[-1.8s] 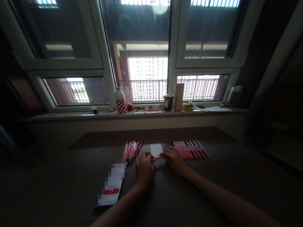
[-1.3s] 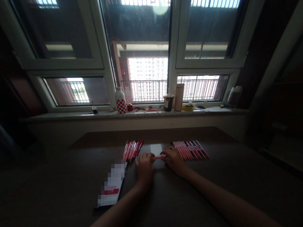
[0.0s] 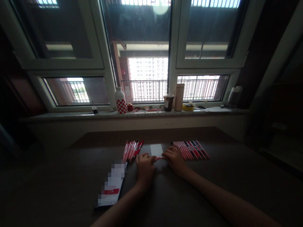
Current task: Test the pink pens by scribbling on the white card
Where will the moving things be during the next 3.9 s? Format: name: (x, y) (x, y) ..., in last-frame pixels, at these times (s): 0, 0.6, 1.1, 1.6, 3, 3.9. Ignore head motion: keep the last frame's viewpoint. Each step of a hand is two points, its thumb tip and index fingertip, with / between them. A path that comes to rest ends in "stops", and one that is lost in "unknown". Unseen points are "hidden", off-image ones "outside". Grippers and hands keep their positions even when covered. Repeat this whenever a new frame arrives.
pink pen: (160, 158) (159, 156) (159, 157) (167, 152) (171, 154) (172, 152)
right hand: (162, 157)/(161, 157) (163, 157)/(160, 154) (162, 158)/(162, 155) (170, 145)/(169, 147) (179, 140)/(178, 149) (179, 139)/(177, 149)

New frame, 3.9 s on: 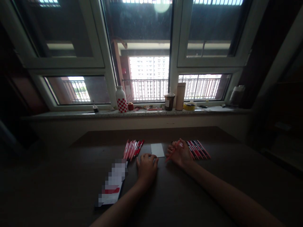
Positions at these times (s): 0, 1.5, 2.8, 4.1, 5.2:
pink pen: (173, 152) (169, 146) (169, 150) stops
white card: (157, 150) (159, 155) (162, 161) stops
left hand: (157, 159)/(157, 159) (157, 162)/(158, 160) (160, 164)/(159, 160) stops
right hand: (180, 139)/(178, 148) (169, 144)/(167, 144) (164, 154)/(163, 154) stops

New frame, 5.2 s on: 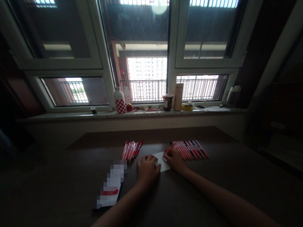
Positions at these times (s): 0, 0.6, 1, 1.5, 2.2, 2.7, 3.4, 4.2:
pink pen: (170, 149) (172, 148) (171, 148) (168, 150) (168, 150) (165, 145) (159, 154) (159, 156)
white card: (161, 161) (158, 158) (157, 157) stops
left hand: (159, 165)/(158, 161) (157, 163)/(156, 159) (154, 162)/(155, 157) (155, 162)/(157, 158) (155, 163)/(156, 158) (154, 160)/(154, 153) (154, 157)/(155, 151) (152, 157)/(155, 155)
right hand: (165, 153)/(164, 154) (169, 147)/(166, 149) (168, 148)/(167, 143) (166, 152)/(175, 138) (166, 151)/(173, 138) (166, 150)/(165, 144) (164, 155)/(159, 154) (164, 156)/(160, 154)

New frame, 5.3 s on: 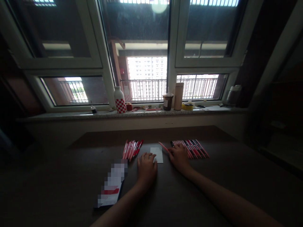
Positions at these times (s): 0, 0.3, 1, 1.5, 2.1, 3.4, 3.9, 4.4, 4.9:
pink pen: (165, 148) (167, 149) (171, 148) stops
left hand: (155, 161)/(157, 156) (156, 163)/(158, 158) (156, 163)/(157, 158) (156, 163)/(158, 158) (156, 163)/(158, 159) (156, 163)/(157, 158) (155, 162)/(151, 154) (152, 159)/(143, 152) (152, 159)/(144, 152)
right hand: (169, 151)/(168, 150) (170, 152)/(169, 151) (172, 151)/(171, 150) (173, 150)/(172, 150) (173, 151)/(172, 151) (163, 161)/(161, 161) (162, 160)/(160, 158) stops

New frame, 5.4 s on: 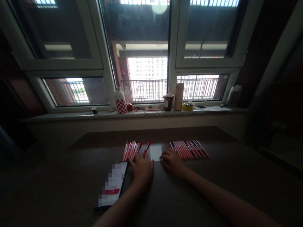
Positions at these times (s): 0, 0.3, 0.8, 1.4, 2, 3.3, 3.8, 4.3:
red pen: (146, 149) (145, 151) (147, 151) (148, 149) (158, 149) (159, 156) stops
left hand: (152, 160)/(147, 154) (150, 160)/(148, 157) (150, 160)/(149, 157) (148, 159)/(149, 155) (150, 160)/(154, 157) (153, 159)/(154, 158) (151, 159)/(154, 161) (151, 158)/(153, 155)
right hand: (162, 161)/(160, 159) (163, 161)/(160, 159) (163, 160)/(160, 159) (162, 160)/(160, 159) (165, 157)/(160, 153) (165, 156)/(162, 156) stops

